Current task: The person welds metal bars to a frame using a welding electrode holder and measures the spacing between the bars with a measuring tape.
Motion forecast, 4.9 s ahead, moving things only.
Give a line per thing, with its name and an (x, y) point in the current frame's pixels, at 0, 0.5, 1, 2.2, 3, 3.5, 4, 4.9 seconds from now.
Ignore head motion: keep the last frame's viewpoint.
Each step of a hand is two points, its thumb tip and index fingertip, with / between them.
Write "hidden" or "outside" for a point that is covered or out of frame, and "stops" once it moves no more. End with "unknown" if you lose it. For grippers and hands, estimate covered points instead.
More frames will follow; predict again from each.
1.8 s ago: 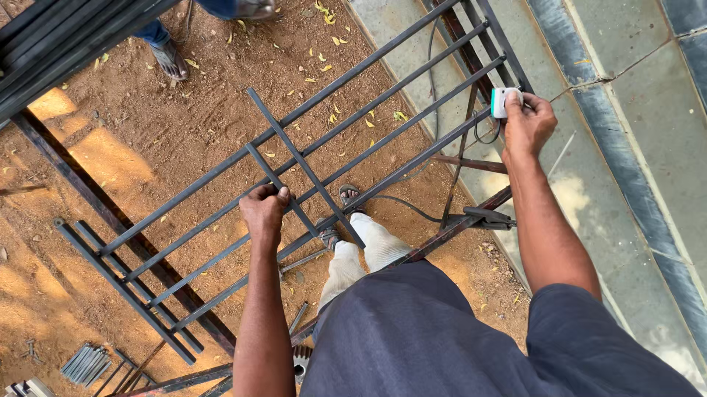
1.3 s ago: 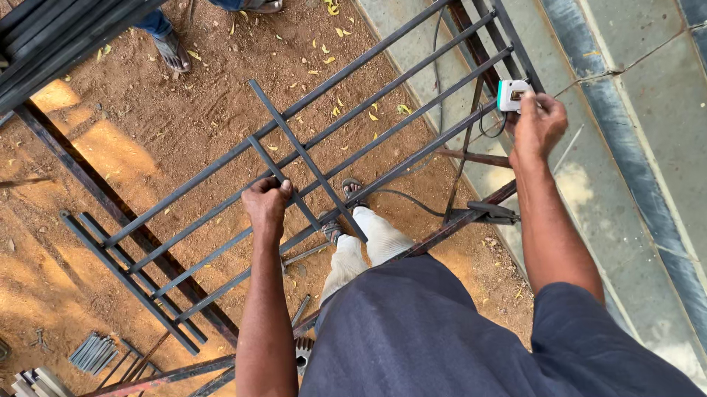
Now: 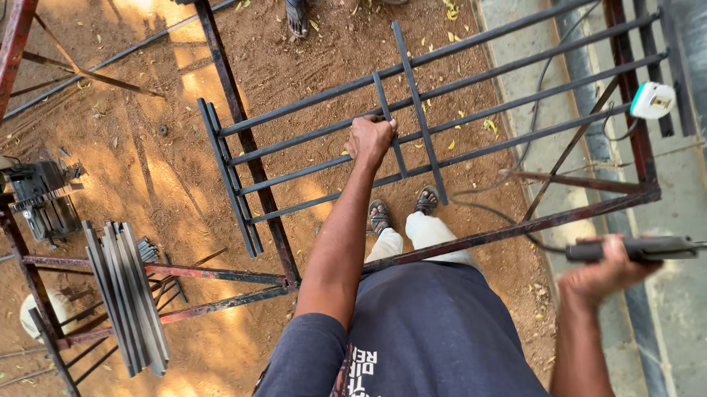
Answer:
black welding electrode holder: (632, 249) (516, 172) (493, 148) (478, 156) (486, 149) (488, 148) (489, 148) (523, 212)
right hand: (613, 243)/(649, 240) (475, 209)/(532, 148) (452, 191)/(511, 123) (446, 202)/(493, 133) (448, 198)/(502, 128) (450, 196)/(501, 127) (449, 197)/(502, 128) (484, 253)/(539, 188)

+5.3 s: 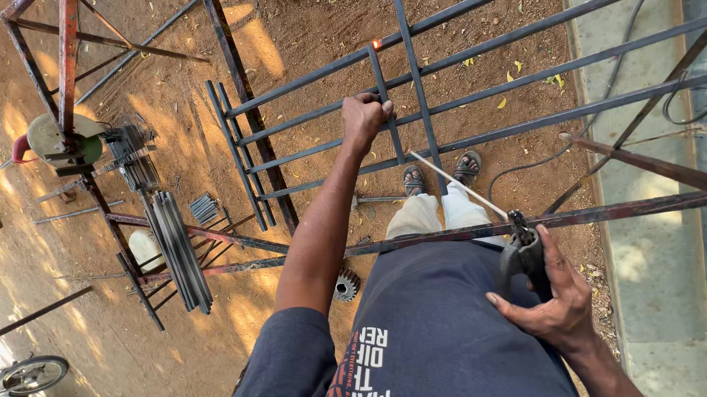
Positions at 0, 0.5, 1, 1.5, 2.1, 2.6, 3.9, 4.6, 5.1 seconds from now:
white and teal measuring tape: (699, 90) (699, 90) (699, 90) (699, 90) (699, 90) (699, 90) (699, 90) outside outside
black welding electrode holder: (526, 254) (518, 254) (516, 255) (515, 254) (516, 254) (560, 255) (622, 209) (630, 220) (630, 220)
left hand: (386, 105)/(387, 103) (388, 102)/(387, 100) (387, 98)/(386, 97) (385, 99)/(386, 93) (388, 99)/(389, 97) (385, 90)/(387, 89) (401, 82)/(397, 82) (391, 99)/(389, 99) (386, 93)/(385, 101)
right hand: (492, 297)/(547, 226) (487, 297)/(540, 228) (485, 299)/(534, 227) (485, 297)/(535, 226) (486, 298)/(533, 225) (510, 285)/(592, 230) (611, 179)/(643, 196) (692, 55)/outside outside

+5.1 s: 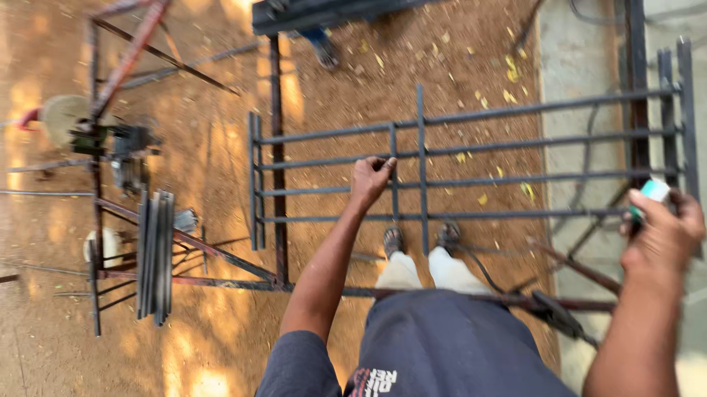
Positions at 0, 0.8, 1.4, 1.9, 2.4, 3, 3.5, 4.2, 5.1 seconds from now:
white and teal measuring tape: (650, 198) (617, 186) (615, 193) (606, 194) (596, 201) (571, 216) (578, 227) hidden hidden
short square metal bar: hidden hidden hidden hidden (289, 51) (428, 130) (472, 172) (482, 172) (482, 169)
left hand: (394, 159)/(390, 166) (284, 50)/(300, 57) (292, 56)/(301, 64) (292, 57)/(301, 67) (313, 68)/(295, 87) (441, 161)/(432, 153) (478, 202)/(465, 185) (490, 171)/(478, 180) (487, 177)/(475, 191)
right hand: (638, 200)/(661, 194) (638, 171)/(622, 173) (632, 176)/(621, 181) (622, 179)/(612, 180) (608, 180)/(603, 182) (584, 194)/(577, 197) (587, 203)/(583, 208) (488, 235)/(485, 213) (492, 232)/(483, 217)

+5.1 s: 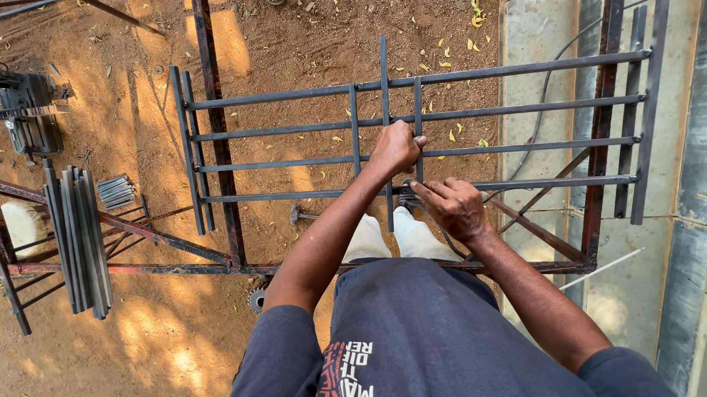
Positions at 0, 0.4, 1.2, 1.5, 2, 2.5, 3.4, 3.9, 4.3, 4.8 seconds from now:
white and teal measuring tape: hidden hidden (617, 313) (583, 235) (559, 181) (541, 111) (540, 99) (537, 100) stops
short square metal bar: (419, 130) (419, 129) (424, 140) (422, 136) (425, 140) (421, 143) stops
left hand: (425, 138)/(413, 153) (428, 144)/(413, 157) (431, 149)/(414, 141) (433, 149)/(416, 144) (430, 151)/(418, 155) (431, 154)/(416, 151) (432, 154)/(421, 150) (430, 157)/(420, 148) stops
right hand: (423, 197)/(414, 182) (424, 196)/(415, 183) (602, 265)/(553, 300) (608, 285)/(591, 327) (557, 225)/(534, 199) (521, 126)/(524, 122) (517, 116)/(519, 111) (518, 117)/(517, 112) stops

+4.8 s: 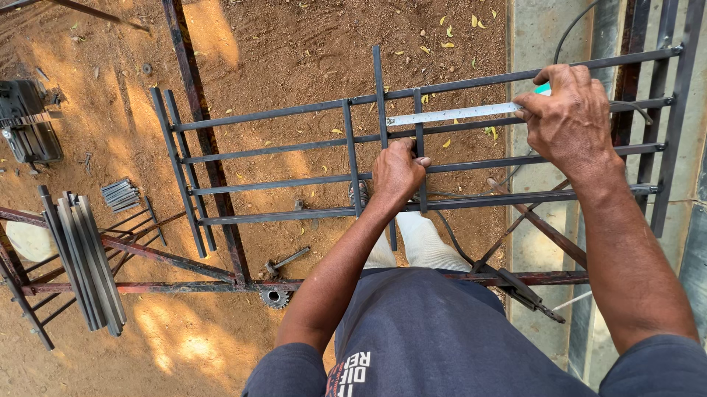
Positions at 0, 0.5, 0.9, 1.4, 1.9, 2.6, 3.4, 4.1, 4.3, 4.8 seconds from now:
white and teal measuring tape: (544, 90) (563, 101) (564, 176) (530, 184) (531, 184) (535, 197) (597, 228) (589, 212) (594, 212) (617, 209)
short square metal bar: (421, 148) (420, 150) (417, 145) (419, 147) (417, 147) (411, 151) (406, 145) (405, 141) (406, 140) (416, 139)
left hand: (428, 161)/(419, 153) (426, 160)/(417, 154) (424, 157)/(414, 150) (425, 160)/(415, 153) (421, 161)/(412, 155) (421, 160)/(409, 153) (412, 154)/(402, 148) (408, 149)/(402, 141) (414, 147)/(403, 142) (423, 146)/(413, 136)
right hand: (524, 111)/(521, 107) (533, 124)/(537, 119) (545, 198)/(538, 191) (506, 207)/(508, 193) (503, 211)/(509, 195) (532, 205)/(530, 179) (600, 224)/(623, 223) (583, 208)/(603, 209) (575, 210)/(609, 204) (593, 215)/(616, 210)

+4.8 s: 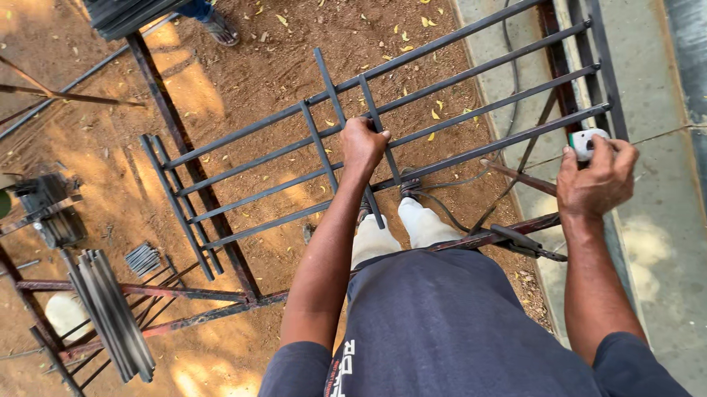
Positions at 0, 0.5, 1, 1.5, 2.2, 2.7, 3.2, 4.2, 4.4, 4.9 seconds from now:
black welding electrode holder: (519, 243) (519, 243) (519, 243) (519, 243) (519, 243) (519, 243) (507, 247) (523, 152) (506, 126) (502, 119)
right hand: (570, 157)/(589, 145) (409, 144)/(415, 140) (402, 185)/(391, 176) (400, 183)/(391, 175) (401, 189)/(389, 174) (474, 246)/(475, 252) (489, 218)/(505, 228) (469, 189)/(530, 108) (449, 187)/(501, 100) (445, 191)/(493, 107)

